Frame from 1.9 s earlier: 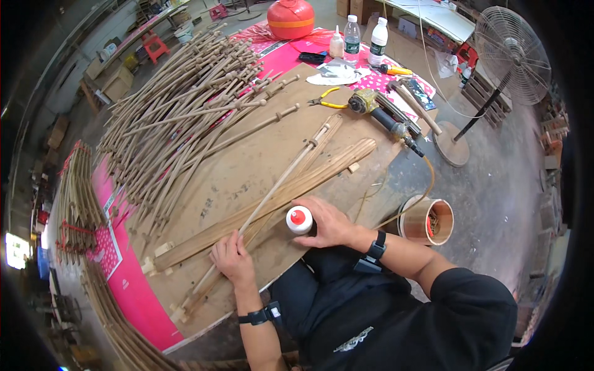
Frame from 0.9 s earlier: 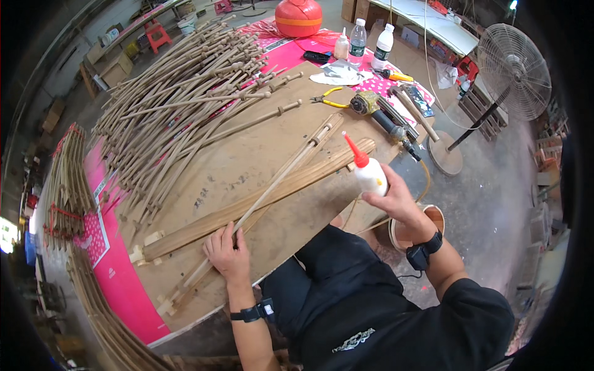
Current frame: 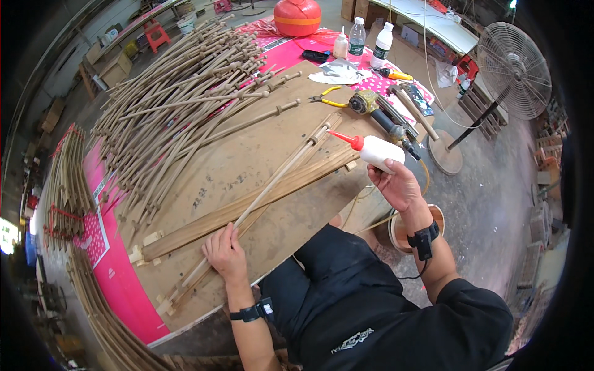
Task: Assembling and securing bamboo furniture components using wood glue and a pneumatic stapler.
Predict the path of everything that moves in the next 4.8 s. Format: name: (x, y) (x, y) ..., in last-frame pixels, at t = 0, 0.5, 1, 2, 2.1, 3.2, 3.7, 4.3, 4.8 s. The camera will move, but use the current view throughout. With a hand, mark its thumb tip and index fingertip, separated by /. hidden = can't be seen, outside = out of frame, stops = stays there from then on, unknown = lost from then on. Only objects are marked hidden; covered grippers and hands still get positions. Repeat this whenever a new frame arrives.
white glue bottle with red nozzle: (380, 152) (386, 147) (374, 142) (371, 141) (370, 140) (358, 141) (353, 137) stops
right hand: (389, 158)/(377, 147) (397, 143)/(386, 136) (373, 150)/(373, 137) (360, 148)/(372, 130) (360, 147)/(370, 130) (345, 151)/(362, 132) (340, 144)/(355, 129) stops

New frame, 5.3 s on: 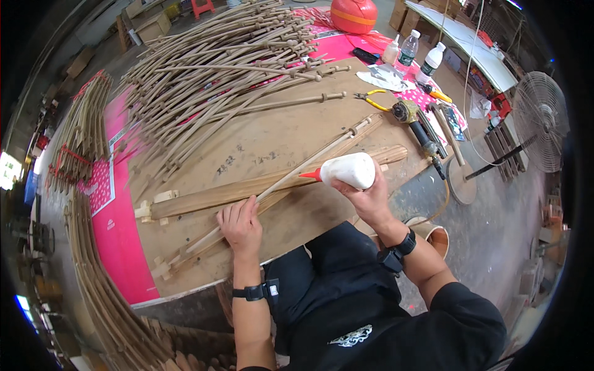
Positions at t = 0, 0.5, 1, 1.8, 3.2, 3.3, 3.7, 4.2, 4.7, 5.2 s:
white glue bottle with red nozzle: (346, 172) (334, 173) (329, 187) (207, 251) (211, 248) (226, 238) (295, 208) (307, 201) (300, 204) (300, 204)
left hand: (255, 205)/(252, 198) (258, 204)/(255, 197) (260, 204)/(257, 196) (261, 199)/(251, 183) (267, 197)/(258, 182) (268, 198)/(257, 183) (265, 198)/(262, 190) (264, 200)/(261, 193) (253, 205)/(251, 198) (254, 209)/(253, 200)
right hand: (333, 184)/(348, 161) (324, 184)/(340, 162) (326, 199)/(341, 170) (228, 256)/(220, 224) (233, 253)/(233, 222) (247, 241)/(248, 211) (318, 186)/(298, 205) (327, 197)/(314, 218) (349, 206)/(342, 233) (351, 204)/(344, 233)

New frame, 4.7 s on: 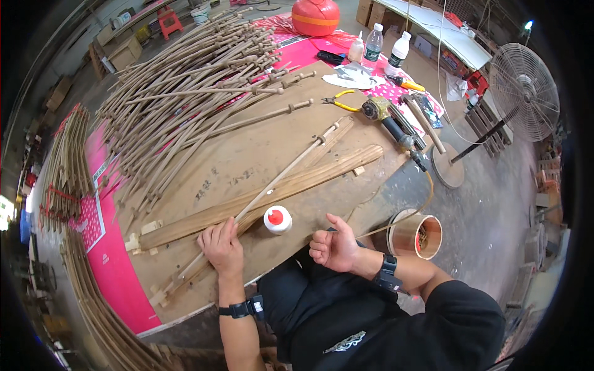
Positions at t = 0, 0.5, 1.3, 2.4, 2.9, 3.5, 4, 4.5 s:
yellow pneumatic stapler: (387, 120) (387, 120) (387, 120) (327, 135) (286, 164) (273, 166) (259, 179) (234, 188)
right hand: (329, 213)/(326, 240) (331, 211)/(328, 240) (379, 152)/(380, 153) (333, 156)/(328, 137) (306, 182)/(300, 167) (302, 181)/(293, 165) (299, 189)/(294, 176) (292, 189)/(285, 173)

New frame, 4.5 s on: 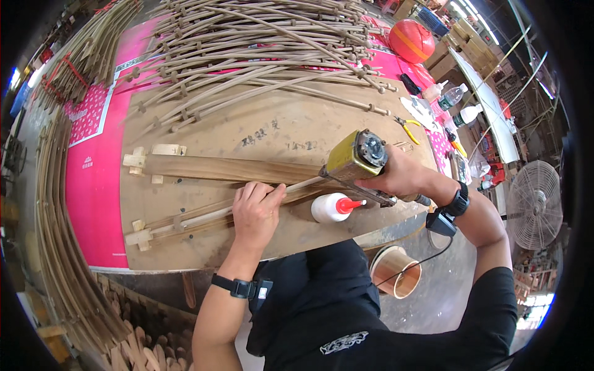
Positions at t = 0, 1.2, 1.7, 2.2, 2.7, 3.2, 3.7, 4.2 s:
yellow pneumatic stapler: (367, 160) (440, 157) (436, 159) (438, 163) (444, 173) stops
curved bamboo rod with collars: (308, 40) (308, 40) (308, 40) (308, 40) (308, 40) (308, 40) (289, 32) (295, 33)
left hand: (283, 197)/(284, 188) (248, 308)/(222, 292) unknown
right hand: (359, 184)/(353, 165) (430, 171)/(432, 159) (418, 173)/(430, 156) (414, 179)/(428, 161) (412, 177)/(423, 157) (366, 102)/(378, 78) (350, 82)/(352, 74) (355, 75)/(356, 78)

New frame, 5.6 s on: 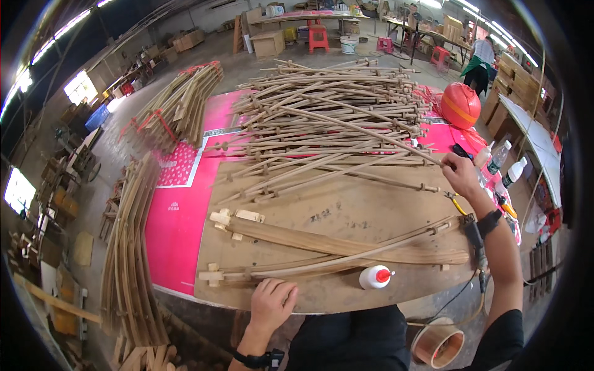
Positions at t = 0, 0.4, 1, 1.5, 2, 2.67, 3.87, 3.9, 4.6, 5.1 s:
curved bamboo rod with collars: (367, 131) (367, 182) (334, 254) (300, 328) (306, 326) (361, 231) (370, 242) (370, 242) (361, 242) (355, 239)
left hand: (296, 290)/(293, 287) (294, 292)/(291, 289) (283, 270)/(274, 256) (290, 273)/(304, 259) (304, 265)/(311, 256) (301, 238)/(305, 228) (333, 247)/(337, 236) (333, 246)/(337, 236) (340, 246)/(343, 240) (343, 250)/(348, 240)
right hand: (444, 167)/(444, 164) (453, 222)/(453, 235) (479, 263)/(475, 266) (482, 270)/(482, 268) (487, 245)/(488, 241) (420, 284)/(440, 260) (362, 292)/(377, 267) stops

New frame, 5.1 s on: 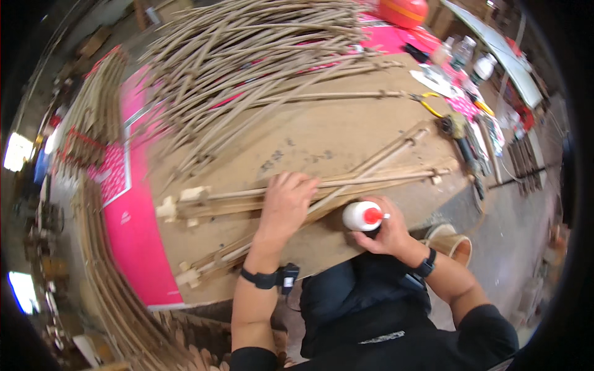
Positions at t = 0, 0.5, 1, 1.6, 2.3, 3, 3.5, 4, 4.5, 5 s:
curved bamboo rod with collars: (325, 184) (314, 190) (311, 189) (318, 186) (318, 194) (310, 184) (323, 174) (281, 175) (339, 174) (321, 174)
white cloth rag: (436, 83) (436, 83) (436, 83) (436, 83) (416, 77) (429, 84) (248, 260) (210, 178) (208, 200) hidden
left hand: (315, 193)/(317, 180) (321, 196)/(323, 186) (317, 195)/(321, 185) (319, 192)/(322, 184) (300, 205)/(302, 196) (324, 191)/(326, 184) (331, 185)/(331, 178) (332, 177)/(329, 176) (334, 181)/(331, 180) (331, 185)/(331, 180)
right hand: (357, 233)/(364, 202) (365, 230)/(372, 200) (365, 230)/(371, 199) (366, 232)/(373, 201) (413, 82)/(417, 71) (447, 56)/(433, 45) (291, 272)/(265, 245) (239, 193)/(242, 182) (213, 198)/(209, 190) (232, 221)/(230, 219)

